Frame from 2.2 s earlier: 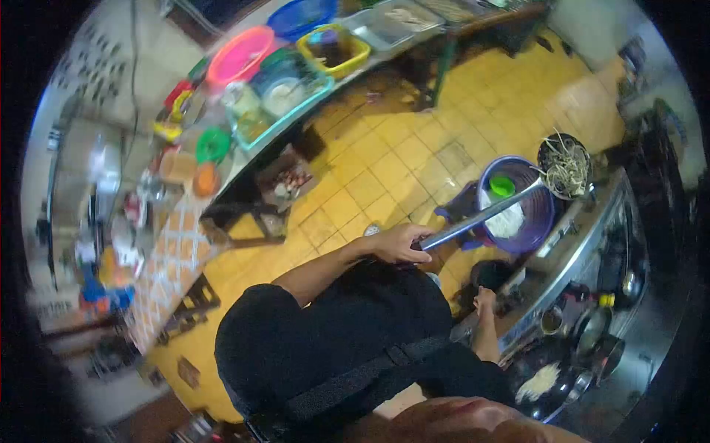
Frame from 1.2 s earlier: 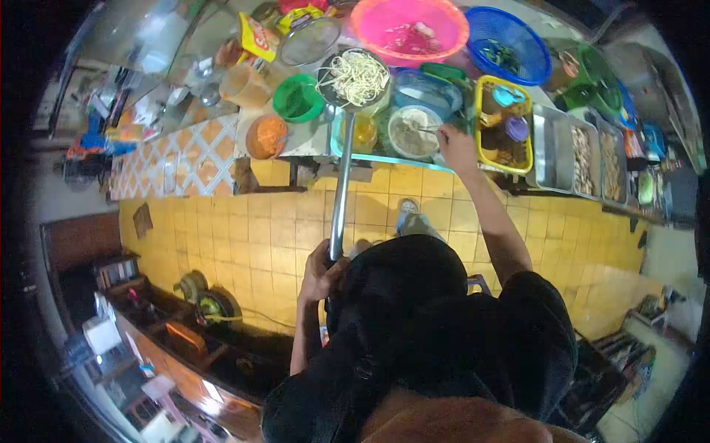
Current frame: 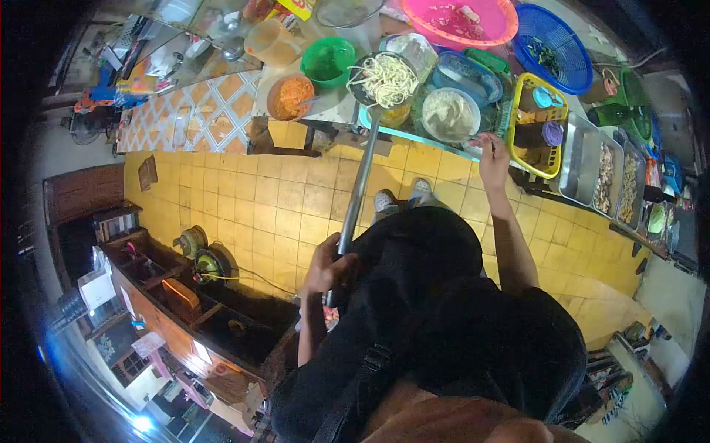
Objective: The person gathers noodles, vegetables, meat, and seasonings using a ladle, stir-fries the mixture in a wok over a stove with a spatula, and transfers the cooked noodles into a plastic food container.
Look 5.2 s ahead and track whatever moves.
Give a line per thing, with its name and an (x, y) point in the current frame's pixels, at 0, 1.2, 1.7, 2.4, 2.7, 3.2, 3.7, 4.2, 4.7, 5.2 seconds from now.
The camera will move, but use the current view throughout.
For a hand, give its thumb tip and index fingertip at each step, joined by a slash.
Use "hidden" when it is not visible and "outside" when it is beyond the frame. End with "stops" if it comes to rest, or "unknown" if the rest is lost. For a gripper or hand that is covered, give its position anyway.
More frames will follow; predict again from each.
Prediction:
long-handled steel ladle: (367, 157) (367, 167) (374, 172) (372, 170) (372, 169) (373, 170) (397, 180) (434, 164) (445, 163) (441, 152)
small metal spoon: (466, 137) (460, 140) (453, 115) (453, 128) (452, 129) (454, 113) hidden hidden hidden hidden
sauce bottle with purple cap: (540, 134) (540, 134) (540, 134) (540, 134) (540, 134) (540, 134) (549, 135) (565, 106) (561, 99) (544, 132)
left hand: (354, 256)/(351, 248) (346, 262)/(343, 254) (350, 269)/(347, 253) (353, 271)/(351, 255) (354, 268)/(352, 253) (353, 268)/(351, 254) (347, 277)/(346, 265) (375, 252)/(378, 240) (385, 245)/(389, 230) (391, 236)/(389, 226)
right hand: (485, 136)/(482, 135) (484, 139)/(479, 138) (486, 117)/(487, 112) (481, 127)/(481, 124) (484, 128)/(481, 127) (479, 117)/(483, 111) (538, 128)/(560, 135) (544, 109)/(534, 80) (535, 107)/(522, 83) (525, 138)/(548, 122)

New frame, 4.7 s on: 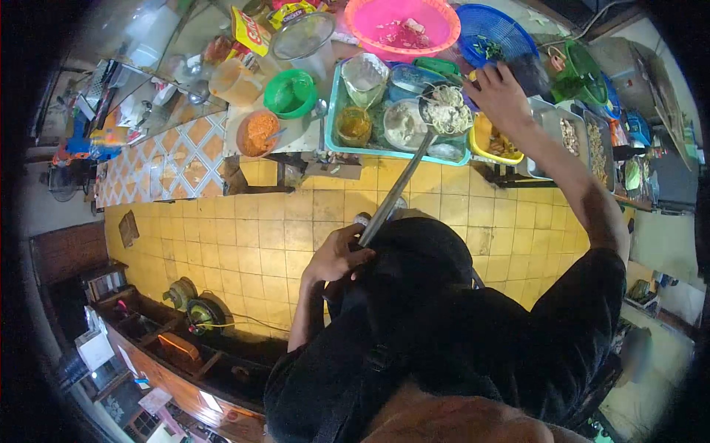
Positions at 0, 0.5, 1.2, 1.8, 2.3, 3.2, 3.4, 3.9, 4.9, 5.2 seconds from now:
long-handled steel ladle: (412, 166) (405, 156) (484, 121) (565, 82) (562, 79) (591, 131) (593, 157) (589, 206) (603, 202) (618, 182)
sauce bottle with purple cap: (508, 84) (502, 120) (493, 132) stops
dark glass sauce bottle: hidden hidden (627, 151) (627, 151) (625, 151) (644, 137) (635, 143) (629, 163) (639, 172) (644, 164)
left hand: (370, 255)/(371, 240) (374, 244)/(370, 236) (453, 195)/(448, 187) (572, 134)/(560, 129) (576, 130)/(568, 123) (584, 194)/(578, 186) (582, 224)/(578, 216) (567, 279)/(568, 267) (583, 263)/(583, 254) (607, 236)/(605, 225)
right hand: (486, 96)/(469, 78) (484, 130)/(503, 110) (559, 150)/(566, 132) (620, 149)/(631, 165) (615, 147)/(625, 161) (638, 150)/(648, 135) (632, 156)/(638, 136) (630, 171)/(628, 151) (638, 180)/(641, 160) (646, 168)/(644, 154)

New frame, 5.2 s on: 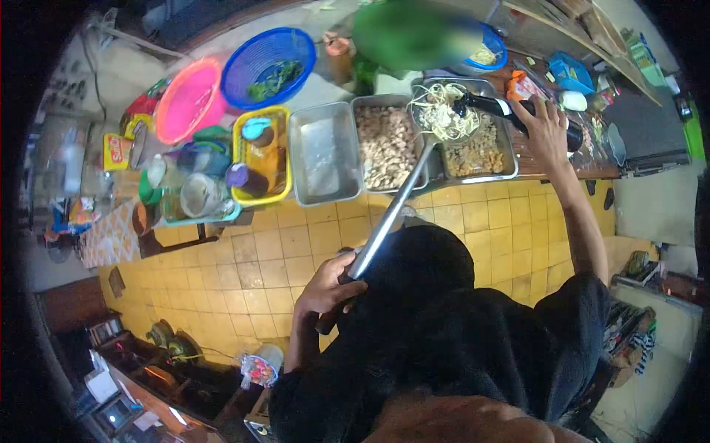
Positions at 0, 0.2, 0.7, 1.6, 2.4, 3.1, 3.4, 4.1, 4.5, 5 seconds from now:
long-handled steel ladle: (412, 179) (452, 152) (493, 110) (316, 203) (328, 208) (340, 208) (325, 213) (321, 213) (312, 217) (288, 247)
dark glass sauce bottle: (518, 115) (536, 107) (532, 98) (528, 112) stops
handful of chopped meat: hidden hidden hidden (392, 160) (376, 131) (381, 121) hidden hidden hidden hidden
handful of chopped meat: hidden hidden hidden hidden hidden hidden hidden (383, 162) (360, 134) hidden
left hand: (369, 285)/(373, 266) (416, 251)/(417, 230) (473, 195)/(465, 189) (335, 292)/(331, 284) (349, 297)/(344, 286) (352, 293)/(348, 285) (345, 295)/(341, 285) (342, 297)/(338, 288) (331, 299)/(327, 291) (294, 324)/(296, 303)
right hand: (531, 122)/(513, 97) (546, 124)/(537, 92) (528, 113)/(540, 91) (377, 163)/(373, 140) (378, 140)/(370, 132) (380, 121)/(372, 118) (379, 156)/(377, 153) (381, 162)/(377, 159) (364, 142)/(360, 136) (352, 121)/(351, 111)

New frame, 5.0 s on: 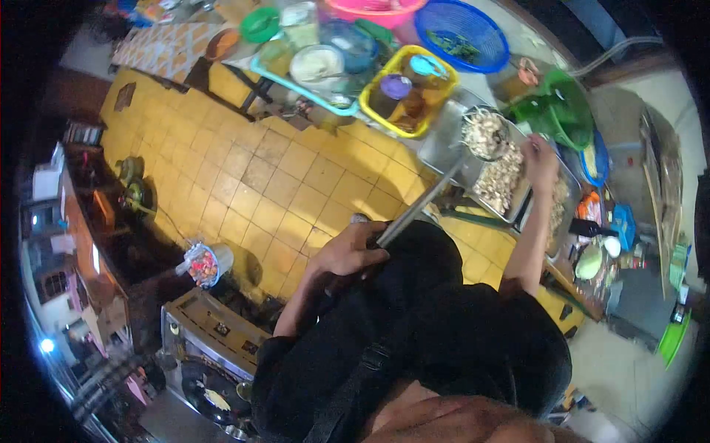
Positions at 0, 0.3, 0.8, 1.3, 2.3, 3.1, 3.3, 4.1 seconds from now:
long-handled steel ladle: (438, 188) (333, 160) (161, 111) (120, 141) (93, 111) (98, 85) (97, 82) (95, 73)
left hand: (383, 259)/(392, 239) (291, 256)/(295, 247) (168, 179)/(174, 170) (131, 164)/(135, 163) (92, 132)/(93, 132) (93, 103)/(93, 104) (91, 102)/(92, 102) (88, 95)/(88, 95)
right hand: (527, 144)/(530, 137) (509, 151)/(519, 140) (256, 14)/outside (173, 81)/(162, 81) (123, 73)/(121, 71) unknown

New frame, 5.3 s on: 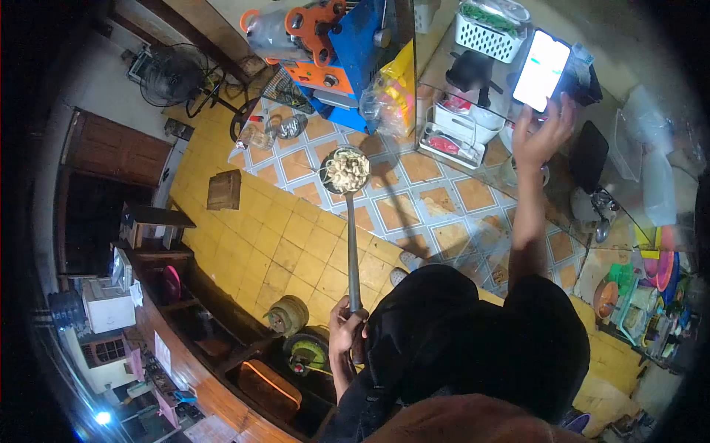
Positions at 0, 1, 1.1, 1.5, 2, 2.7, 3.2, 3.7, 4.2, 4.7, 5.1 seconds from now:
long-handled steel ladle: (352, 235) (359, 272) (360, 281) (364, 362) (462, 434) outside outside outside stops
left hand: (365, 312)/(361, 311) (387, 362)/(382, 357) (392, 381)/(386, 375) (422, 441)/(412, 436) outside outside outside outside outside stops
right hand: (527, 105)/(549, 95) (404, 262)/(395, 248) (402, 294)/(394, 280) (387, 399)/(374, 395) outside outside outside outside outside outside outside

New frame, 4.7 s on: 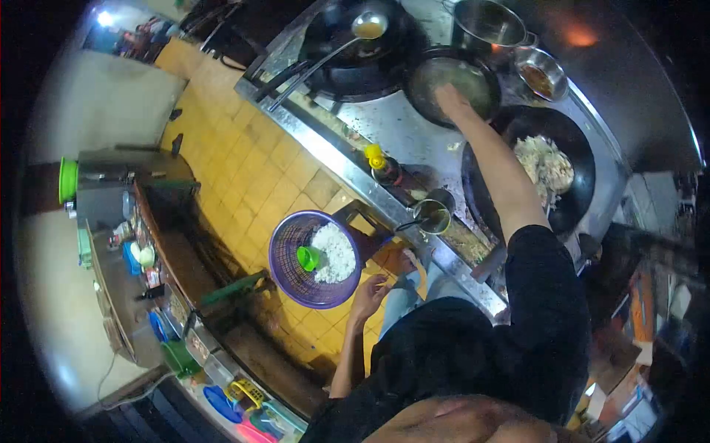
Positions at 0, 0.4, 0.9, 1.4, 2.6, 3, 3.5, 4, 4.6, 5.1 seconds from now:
long-handled steel ladle: (549, 204) (549, 204) (543, 207) (536, 214) (530, 241) (537, 220) (534, 208) (530, 237) (535, 208) (538, 224)
black wok with noodles: (539, 166) (539, 166) (539, 166) (539, 166) (538, 200) (537, 185) (537, 195) (541, 208) (545, 175) (542, 208)
left hand: (388, 285)/(386, 278) (389, 286)/(387, 274) (443, 296)/(445, 280) (473, 279)/(467, 263) (518, 301)/(513, 306) (502, 288)/(500, 283) (527, 296)/(521, 300) (518, 328)/(514, 331) (506, 277)/(503, 273) (534, 319)/(527, 324)
right hand: (437, 90)/(437, 92) (497, 206)/(497, 200) (524, 283)/(530, 278) (530, 290)/(540, 280) (535, 350)/(547, 331) (539, 299)/(544, 291) (547, 305)/(550, 299) (536, 345)/(552, 325) (544, 286)/(541, 286) (554, 327)/(562, 317)

